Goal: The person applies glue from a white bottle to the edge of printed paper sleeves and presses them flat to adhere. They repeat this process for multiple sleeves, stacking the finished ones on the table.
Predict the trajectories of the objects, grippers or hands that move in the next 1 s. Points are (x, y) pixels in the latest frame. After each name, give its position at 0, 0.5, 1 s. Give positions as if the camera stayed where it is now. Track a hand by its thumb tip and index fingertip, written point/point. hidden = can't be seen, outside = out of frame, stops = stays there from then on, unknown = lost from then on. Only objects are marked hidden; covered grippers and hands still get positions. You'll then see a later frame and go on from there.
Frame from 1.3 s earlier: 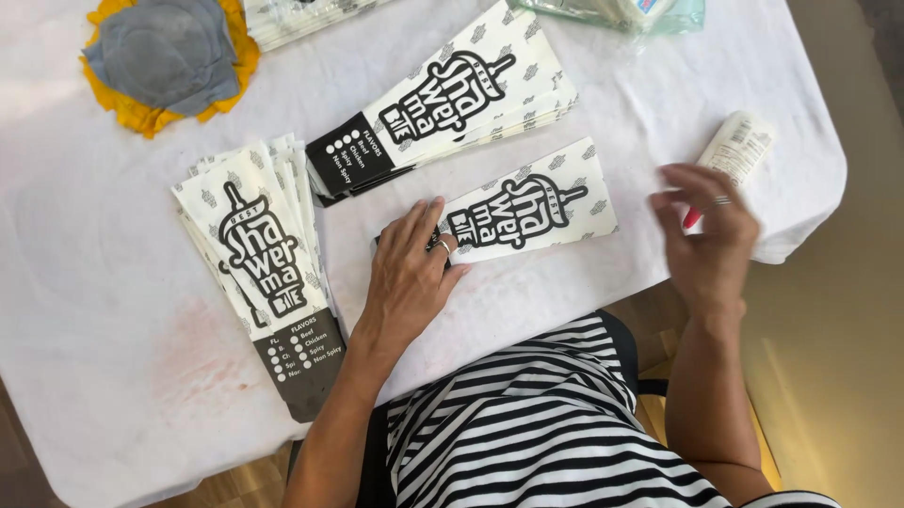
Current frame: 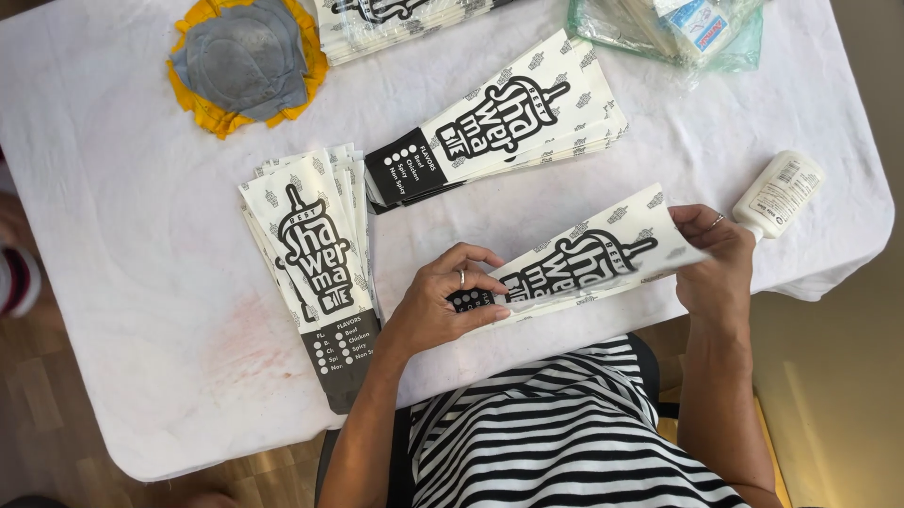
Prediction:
left hand: (507, 313)/(507, 294) (520, 324)/(512, 292) (461, 189)/(459, 174)
right hand: (649, 241)/(666, 217) (656, 242)/(674, 218) (670, 216)/(663, 209)

